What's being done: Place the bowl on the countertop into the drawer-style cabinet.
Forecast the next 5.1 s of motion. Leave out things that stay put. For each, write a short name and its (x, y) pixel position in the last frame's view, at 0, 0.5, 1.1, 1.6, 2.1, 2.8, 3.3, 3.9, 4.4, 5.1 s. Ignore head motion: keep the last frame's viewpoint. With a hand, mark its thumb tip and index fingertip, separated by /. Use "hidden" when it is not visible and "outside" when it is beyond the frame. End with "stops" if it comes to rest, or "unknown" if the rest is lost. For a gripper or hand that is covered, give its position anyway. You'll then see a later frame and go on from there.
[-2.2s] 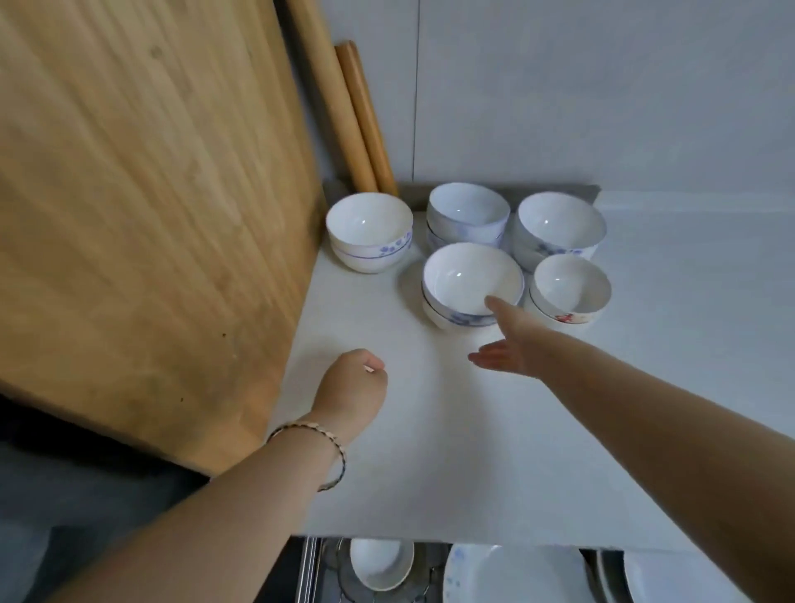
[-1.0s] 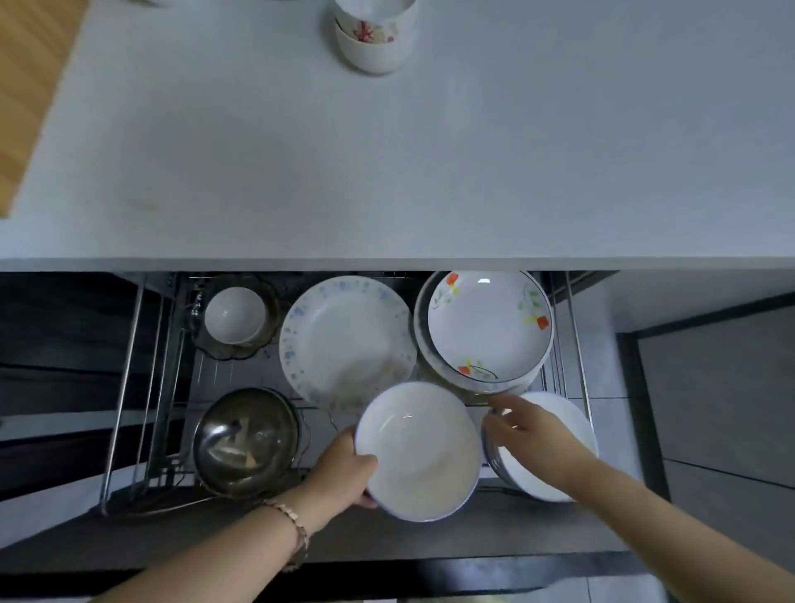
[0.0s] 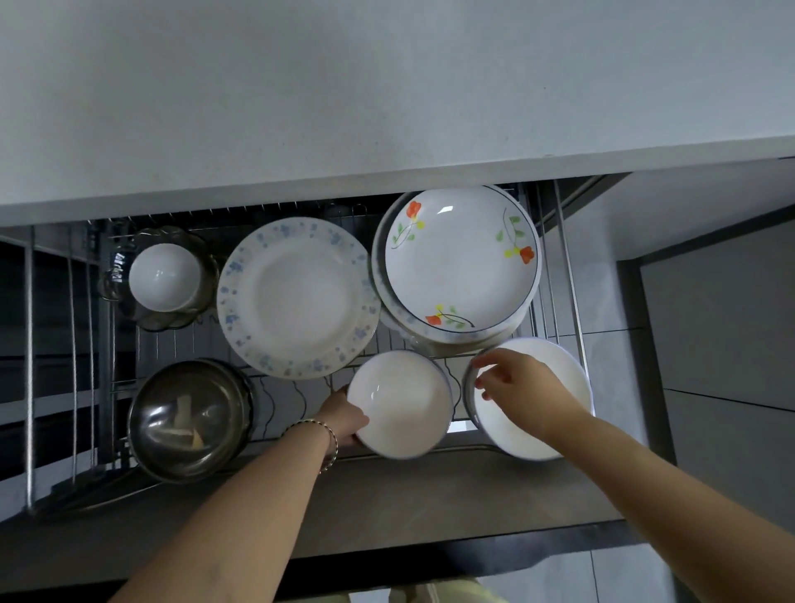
stack of small white bowls with red pattern: outside outside outside outside (236, 310) (311, 421) (314, 426) (295, 397) stops
left hand: (365, 423)/(366, 401) (364, 390)/(374, 399) outside outside (187, 354)/(187, 269) (284, 424)/(294, 384) (290, 430)/(303, 399) (268, 380)/(276, 378) outside outside
right hand: (486, 371)/(466, 362) (451, 363)/(437, 358) outside outside (280, 337)/(247, 289) (338, 395)/(335, 381) (350, 404)/(348, 393) (343, 359)/(337, 354) outside outside

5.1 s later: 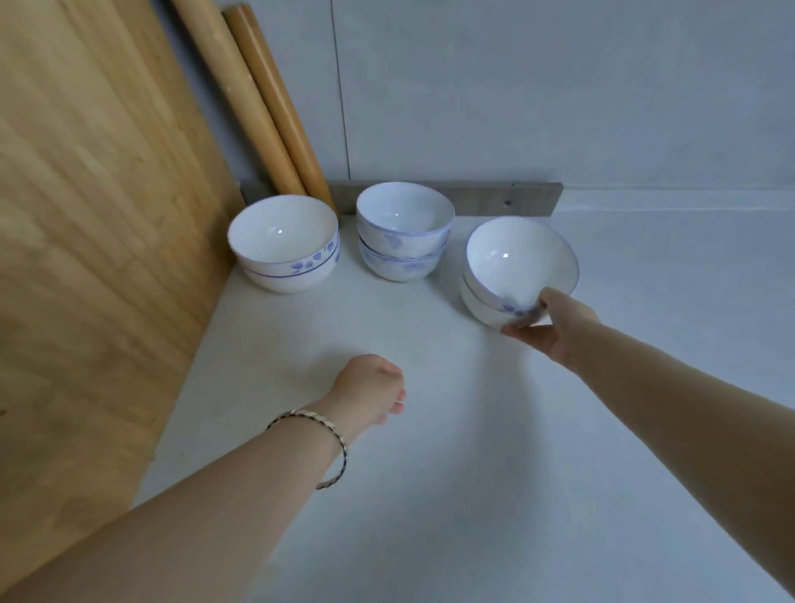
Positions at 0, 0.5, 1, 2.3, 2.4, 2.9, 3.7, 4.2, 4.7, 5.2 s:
stack of white bowls with blue flowers: (518, 271) (647, 551) outside outside stops
stack of pale blue patterned bowls: (404, 230) (404, 230) (404, 230) (404, 230) (404, 230) (404, 230) (444, 333) outside outside outside
left hand: (395, 379)/(406, 379) outside/(587, 548) outside outside outside (309, 362)/(325, 360) (367, 338)/(351, 327) outside outside outside
right hand: (534, 313)/(533, 309) outside outside outside outside (416, 236)/(429, 272) (476, 376)/(461, 362) outside outside outside

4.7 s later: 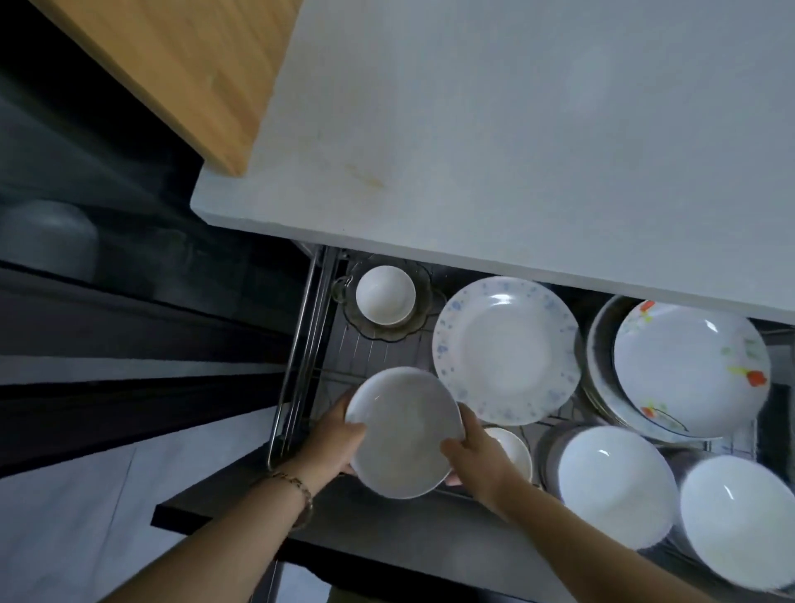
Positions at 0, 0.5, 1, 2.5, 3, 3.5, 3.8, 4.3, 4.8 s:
stack of pale blue patterned bowls: (404, 431) (398, 429) (397, 432) (419, 452) stops
stack of white bowls with blue flowers: outside outside outside outside outside outside outside (712, 416) (627, 492)
left hand: (362, 423)/(364, 380) (356, 411)/(368, 377) (357, 414)/(358, 392) (378, 242)/(380, 254) outside outside (437, 4)/outside (627, 425)/(659, 358) (575, 491)/(570, 460)
right hand: (445, 440)/(439, 398) (431, 443)/(434, 415) (432, 445)/(439, 416) (482, 304)/(465, 304) outside outside outside outside/(777, 460) (684, 532)/(673, 507)

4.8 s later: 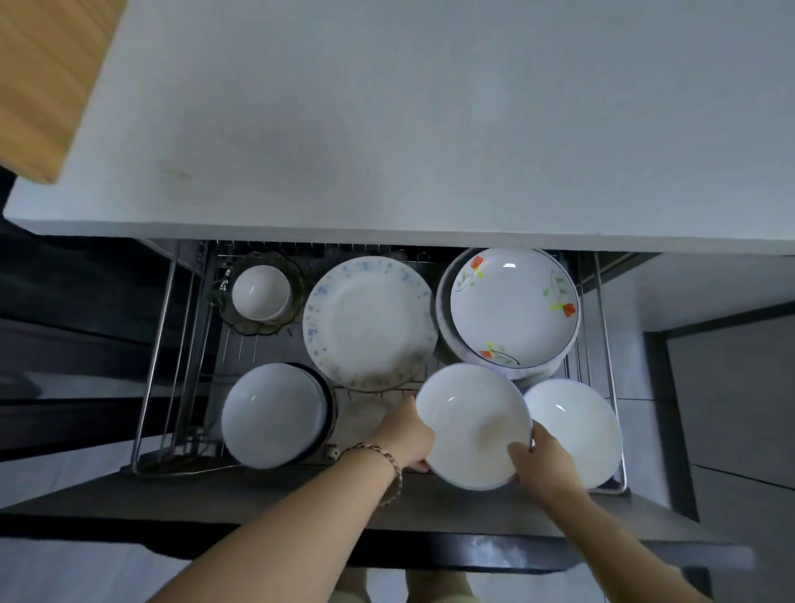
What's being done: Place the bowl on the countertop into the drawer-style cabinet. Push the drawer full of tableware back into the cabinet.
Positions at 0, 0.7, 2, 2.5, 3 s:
wire dish rack drawer with dark front: (391, 385) (391, 385) (381, 403) (380, 324) (377, 270)
left hand: (423, 432)/(426, 408) (417, 438)/(402, 420) (297, 541)/(306, 515) (312, 405)/(320, 401) (312, 297)/(324, 279)
right hand: (516, 447)/(516, 431) (514, 441)/(538, 433) (487, 517)/(476, 541) (487, 394)/(480, 414) (474, 292)/(474, 292)

